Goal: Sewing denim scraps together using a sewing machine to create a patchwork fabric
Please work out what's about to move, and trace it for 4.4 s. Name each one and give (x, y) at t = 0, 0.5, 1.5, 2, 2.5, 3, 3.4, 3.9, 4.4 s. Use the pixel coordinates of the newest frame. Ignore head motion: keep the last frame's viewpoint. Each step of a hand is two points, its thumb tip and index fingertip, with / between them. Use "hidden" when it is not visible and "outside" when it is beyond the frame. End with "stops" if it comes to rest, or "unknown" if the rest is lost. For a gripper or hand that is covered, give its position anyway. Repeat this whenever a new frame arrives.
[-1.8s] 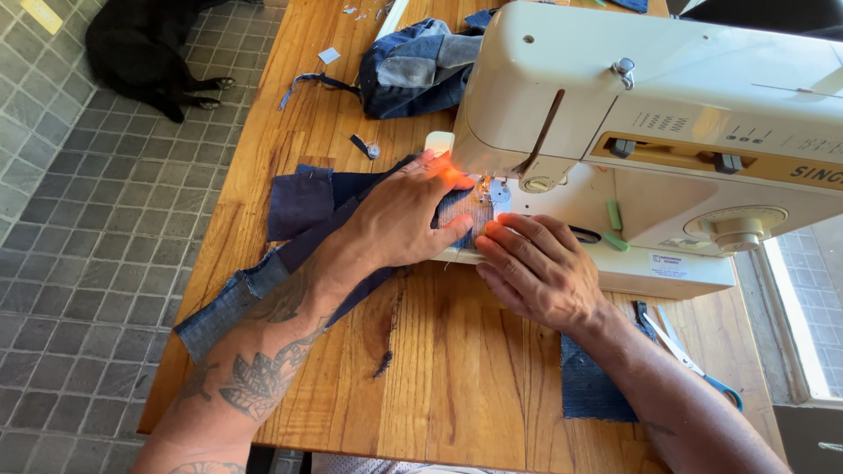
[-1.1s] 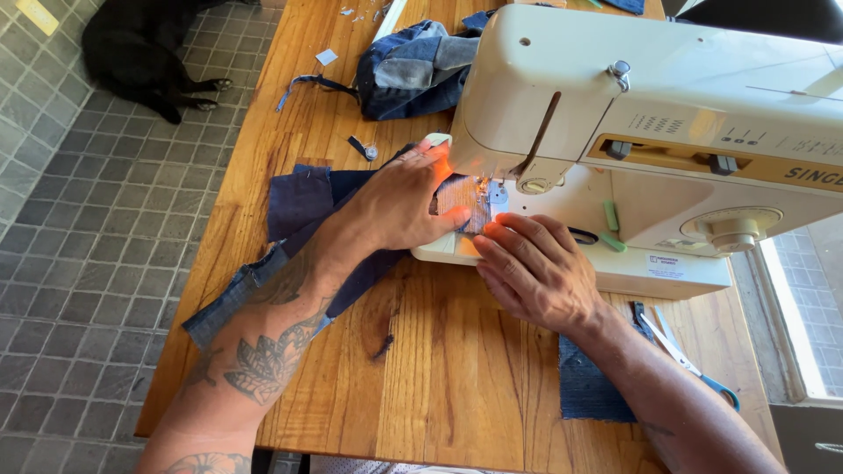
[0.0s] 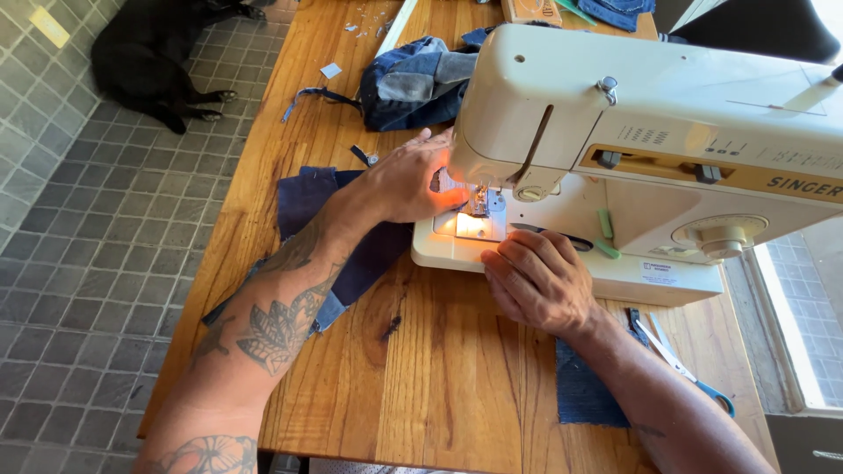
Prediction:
denim patchwork strip: (362, 263) (366, 261) (376, 259) (379, 252) (288, 276) (284, 280) (373, 264) stops
dark thread snips: (564, 237) (564, 237) (564, 237) (564, 237) (564, 237) (564, 237) (564, 237) (564, 237) (534, 225)
left hand: (472, 201)/(461, 166) (470, 188)/(452, 165) (451, 64)/(518, 71) (450, 168)/(440, 162) (464, 189)/(464, 161) (454, 191)/(447, 192) (446, 201)/(440, 199) (446, 206)/(434, 202) (448, 222)/(435, 219)
right hand: (493, 270)/(490, 262) (495, 273)/(491, 264) (497, 264)/(497, 261) (551, 221)/(544, 216) outside outside outside (602, 248)/(595, 237) (544, 229)/(556, 239)

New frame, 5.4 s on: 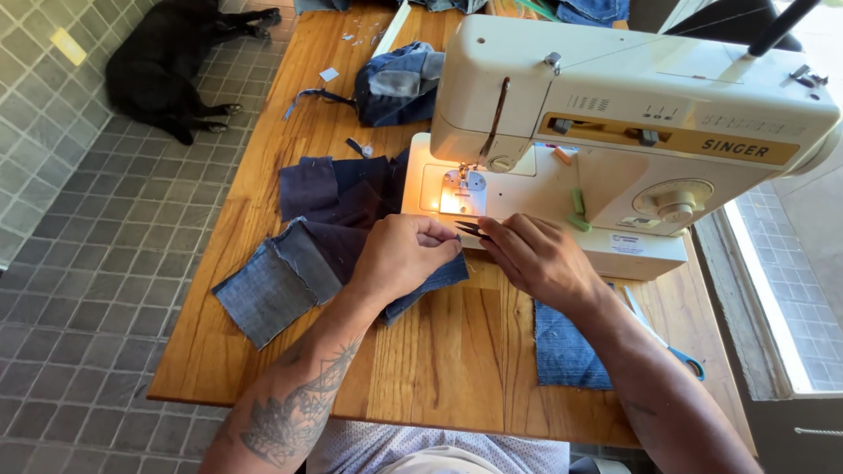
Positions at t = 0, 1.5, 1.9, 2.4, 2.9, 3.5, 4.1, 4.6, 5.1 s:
denim patchwork strip: (329, 253) (327, 255) (336, 271) (383, 302) (354, 330) (365, 347) (365, 368) (336, 332) (341, 336)
dark thread snips: (477, 232) (495, 209) (525, 222) stops
left hand: (462, 245)/(455, 239) (453, 245)/(452, 237) (470, 268)/(474, 260) (395, 337)/(387, 299) (374, 361)/(334, 304) (343, 396)/(330, 325) (182, 393)/(235, 365) (152, 318)/(160, 316) (248, 324)/(231, 277)
right hand: (486, 240)/(481, 225) (495, 226)/(494, 208) (494, 272)/(494, 241) (494, 373)/(504, 333) (489, 399)/(485, 393) (479, 452)/(481, 379) (529, 344)/(528, 352) (501, 343)/(535, 323) (483, 388)/(494, 332)

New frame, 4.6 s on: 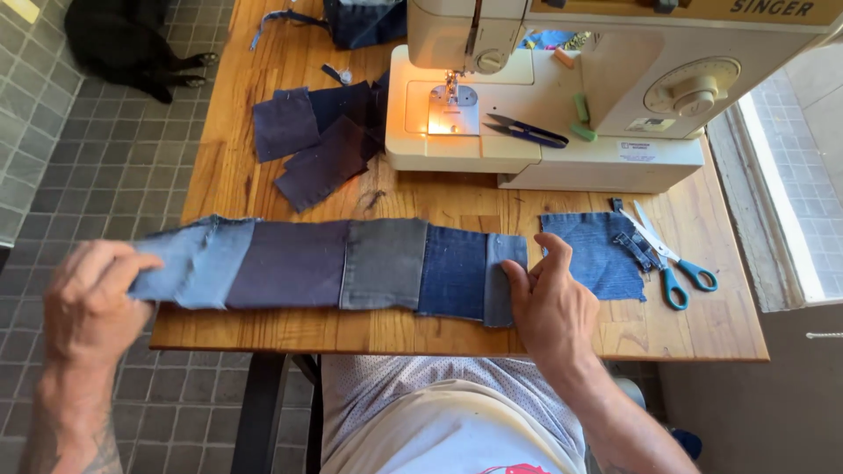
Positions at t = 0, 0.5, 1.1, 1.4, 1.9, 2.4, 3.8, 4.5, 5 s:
blue denim square: (595, 255) (595, 255) (595, 255) (595, 255) (578, 256) (580, 248) (576, 241) stops
dark navy denim square: (340, 103) (340, 103) (340, 103) (340, 103) (340, 103) (340, 103) (355, 99) (466, 194) (530, 282)
left hand: (147, 265)/(155, 262) (243, 262)/(220, 217) (248, 269)/(217, 219) (277, 267)/(253, 214) (507, 331)/(517, 285) (508, 334)/(520, 291) (349, 106)/(344, 72) (454, 183)/(460, 170) (497, 278)/(503, 288)
right hand: (508, 265)/(543, 242) (490, 308)/(499, 252) (497, 308)/(505, 239) (529, 291)/(530, 237) (547, 318)/(541, 282) (546, 318)/(539, 284) (606, 240)/(606, 234) (604, 249)/(593, 237) (557, 296)/(545, 288)

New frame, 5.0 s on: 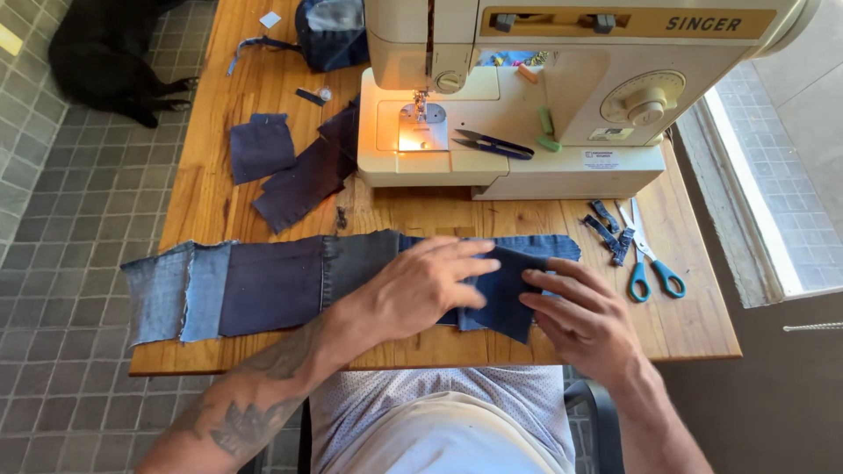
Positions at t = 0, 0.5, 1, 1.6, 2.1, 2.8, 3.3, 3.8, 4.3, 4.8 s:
dark navy denim square: (507, 292) (509, 292) (511, 284) (517, 282) (513, 273) (518, 264) (518, 261) (519, 263) (518, 260) (526, 262)
purple fabric square: (261, 149) (261, 149) (261, 149) (261, 149) (261, 149) (261, 149) (261, 149) (254, 143) (256, 131) (249, 129)
purple fabric square: (299, 188) (299, 188) (299, 188) (299, 188) (299, 188) (299, 188) (307, 208) (276, 221) stops
left hand: (475, 290)/(480, 300) (459, 361)/(468, 327) (482, 317)/(467, 268) (506, 350)/(498, 324) (512, 380)/(496, 319) (342, 200)/(326, 183) (313, 203)/(322, 157) (280, 175)/(280, 166) (254, 143)/(255, 138) (226, 110)/(233, 109)
right hand: (533, 305)/(521, 298) (537, 315)/(522, 303) (533, 279)/(541, 259) (534, 280)/(538, 258) (529, 271)/(531, 256) (528, 296)/(534, 243) (524, 291)/(533, 242) (526, 288)/(533, 243) (526, 288)/(537, 242) (542, 284)/(543, 242)

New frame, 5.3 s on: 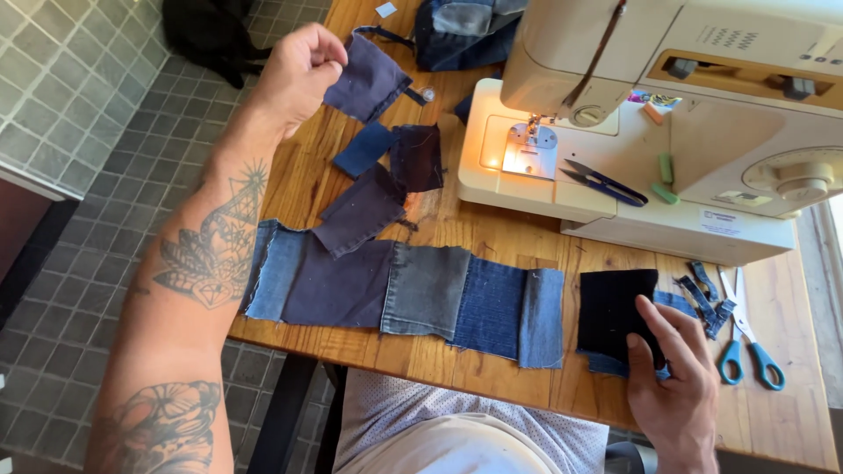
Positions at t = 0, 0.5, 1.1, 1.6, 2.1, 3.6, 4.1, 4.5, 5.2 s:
dark navy denim square: (615, 313) (615, 315) (563, 266) (513, 227) stops
purple fabric square: (365, 79) (373, 104) (362, 111) stops
purple fabric square: (360, 211) (360, 211) (363, 217) (387, 193) (557, 318) (552, 346) (425, 124) (410, 106) (410, 106)
purple fabric square: hidden hidden hidden hidden (383, 207) (383, 207) (383, 207) (394, 199) (552, 312)
left hand: (332, 68)/(342, 60) (364, 131)/(365, 114) (371, 207)/(365, 190) (390, 162)/(385, 158) (551, 283)/(546, 271) (531, 306)/(524, 315) (403, 84)/(396, 100) (398, 197)/(370, 171) (532, 280)/(519, 278)
right hand: (636, 339)/(643, 299) (640, 338)/(642, 300) (593, 281)/(592, 244) (536, 260)/(539, 230) (577, 301)/(577, 307) (601, 319)/(585, 322) (589, 322)/(589, 307) (598, 326)/(598, 310) (553, 299)/(560, 303)

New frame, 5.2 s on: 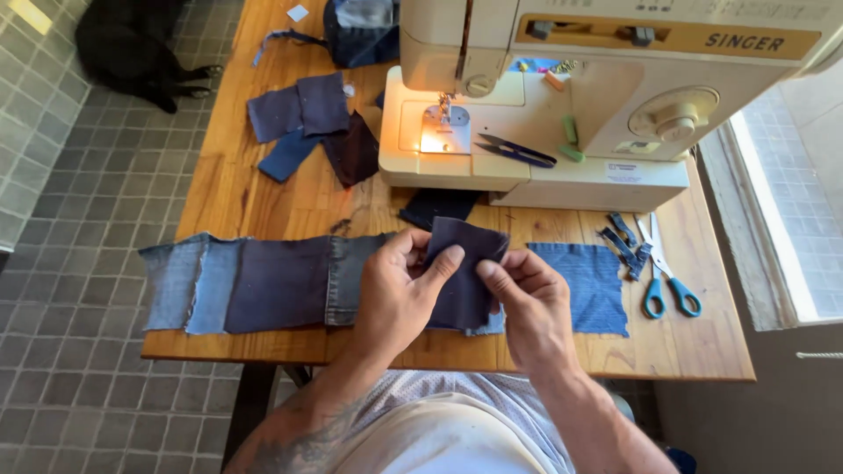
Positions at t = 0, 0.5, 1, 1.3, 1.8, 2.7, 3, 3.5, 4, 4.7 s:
purple fabric square: (464, 273) (507, 299) (509, 323) (497, 318) (494, 316) (486, 320) (533, 356) (491, 310) (477, 303) (474, 284)
left hand: (457, 251)/(447, 252) (482, 267)/(484, 277) (474, 282)/(477, 287) (461, 282)/(467, 288) (469, 285)/(467, 293) (463, 291)/(462, 293) (509, 318)/(504, 316) (499, 306)/(495, 287) (485, 287)/(484, 271) (490, 253)/(474, 252)
right hand: (482, 266)/(489, 269) (540, 289)/(534, 295) (536, 295)/(532, 290) (581, 280)/(573, 271) (653, 269)/(645, 256) (650, 295)/(639, 292) (534, 328)/(542, 327) (520, 327)/(504, 310) (491, 317)/(516, 279) (486, 317)/(511, 311)

